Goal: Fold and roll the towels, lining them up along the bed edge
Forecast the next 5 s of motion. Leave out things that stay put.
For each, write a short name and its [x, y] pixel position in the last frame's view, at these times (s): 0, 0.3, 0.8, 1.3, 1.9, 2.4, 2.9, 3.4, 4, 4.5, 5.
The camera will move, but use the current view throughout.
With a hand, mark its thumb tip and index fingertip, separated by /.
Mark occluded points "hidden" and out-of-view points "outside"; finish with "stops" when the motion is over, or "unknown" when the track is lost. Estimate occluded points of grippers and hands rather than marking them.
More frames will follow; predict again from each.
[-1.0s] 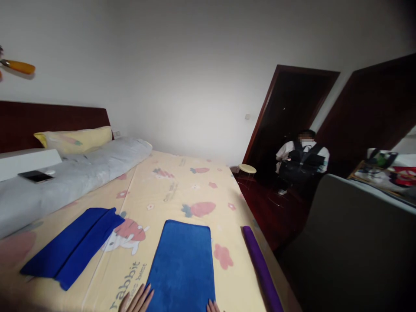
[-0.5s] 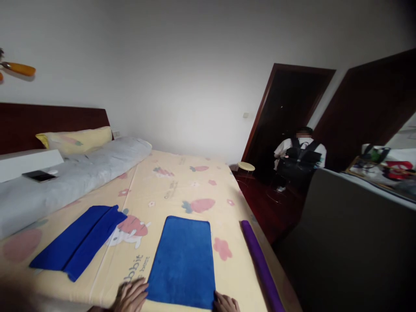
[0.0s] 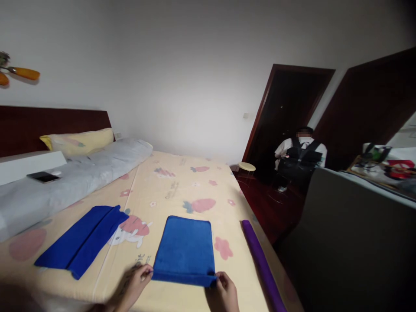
left hand: [153, 270]/[153, 275] [151, 273]/[152, 277] [153, 280]/[156, 279] [169, 293]/[179, 282] [155, 299]/[161, 279] [149, 285]/[160, 275] [168, 272]/[176, 261] [160, 283]/[167, 266] [169, 274]/[176, 259] [169, 262]/[172, 249] [176, 258]/[174, 244]
right hand: [215, 276]/[213, 281] [215, 280]/[213, 283] [211, 289]/[211, 287] unknown

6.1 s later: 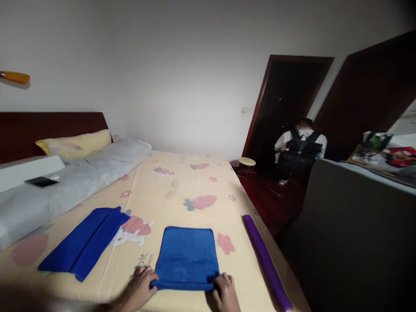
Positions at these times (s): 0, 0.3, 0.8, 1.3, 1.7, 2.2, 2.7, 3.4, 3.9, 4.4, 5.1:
light blue towel: [187, 258] [187, 256] [188, 257] [187, 254] [188, 256] [189, 249] [188, 247] [189, 246] [189, 246] [188, 259] [187, 259]
left hand: [150, 285]/[157, 280] [167, 280]/[177, 268] [172, 277]/[178, 265] [177, 266]/[175, 251] [163, 288]/[172, 272] [159, 262]/[164, 258] [180, 265]/[185, 253] [180, 251]/[180, 240] [160, 268]/[172, 257] unknown
right hand: [217, 288]/[213, 286] [202, 282]/[196, 267] [202, 278]/[200, 264] [202, 265]/[207, 252] [214, 290]/[205, 278] [216, 266]/[210, 261] [195, 263]/[193, 253] [201, 248]/[205, 241] [213, 272]/[204, 261] [217, 280]/[208, 272] [192, 274]/[188, 262]

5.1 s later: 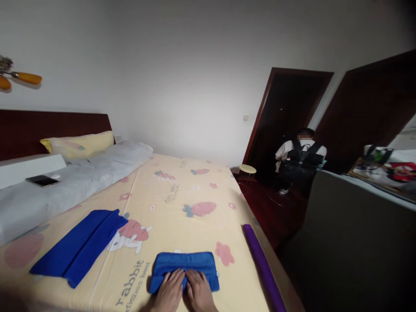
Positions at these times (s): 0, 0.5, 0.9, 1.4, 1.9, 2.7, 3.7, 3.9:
light blue towel: [185, 268] [187, 263] [187, 270] [185, 270] [185, 263] [185, 258] [185, 256] [183, 267]
left hand: [179, 287]/[186, 273] [177, 276]/[185, 261] [172, 265]/[170, 250] [166, 293]/[175, 277] [157, 273]/[163, 266] [175, 272]/[180, 253] [160, 268]/[170, 254] [161, 271]/[167, 263]
right hand: [189, 285]/[185, 272] [186, 277]/[183, 264] [203, 262]/[207, 251] [206, 292]/[197, 281] [211, 272]/[204, 267] [192, 268]/[192, 252] [207, 268]/[202, 255] [205, 271]/[200, 261]

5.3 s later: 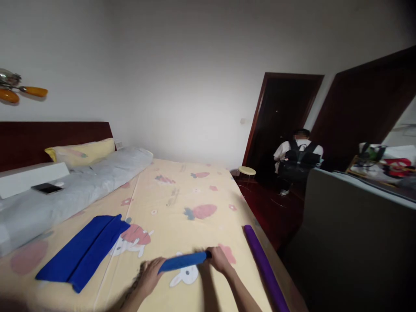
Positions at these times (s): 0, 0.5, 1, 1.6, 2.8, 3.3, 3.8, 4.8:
light blue towel: [184, 260] [192, 279] [197, 280] [243, 254] [249, 261] stops
dark blue towel: [96, 250] [96, 250] [96, 250] [96, 250] [96, 250] [96, 250] [101, 236] [183, 277]
right hand: [207, 258]/[204, 255] [196, 267]/[198, 257] [205, 272]/[206, 264] [254, 236]/[251, 231] [245, 289]/[247, 275] [247, 292]/[246, 279] [239, 281]/[240, 272] [189, 267]/[186, 268]

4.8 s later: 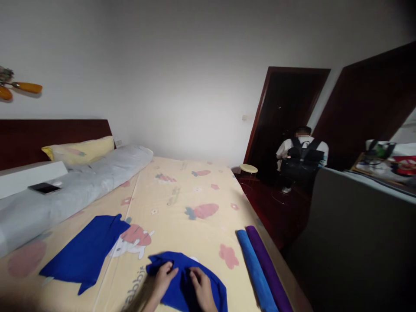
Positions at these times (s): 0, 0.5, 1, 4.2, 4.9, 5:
dark blue towel: [185, 281] [190, 287] [179, 291] [180, 257] stops
left hand: [179, 268]/[175, 272] [182, 272]/[178, 275] [112, 274]/[114, 275] [124, 282]/[124, 262] [144, 238]/[140, 230] [160, 240]/[160, 230]
right hand: [191, 271]/[188, 272] [196, 267]/[195, 279] [248, 291]/[247, 281] [219, 277]/[223, 265] [218, 246]/[224, 236] [205, 245]/[209, 234]

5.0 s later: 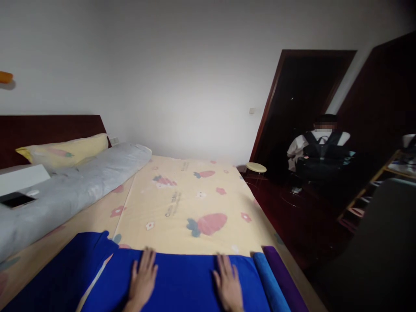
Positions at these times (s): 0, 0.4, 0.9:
left hand: [155, 265]/[156, 249] [138, 264]/[134, 250] [154, 263]/[155, 248]
right hand: [212, 271]/[216, 255] [231, 269]/[237, 255] [223, 267]/[221, 253]

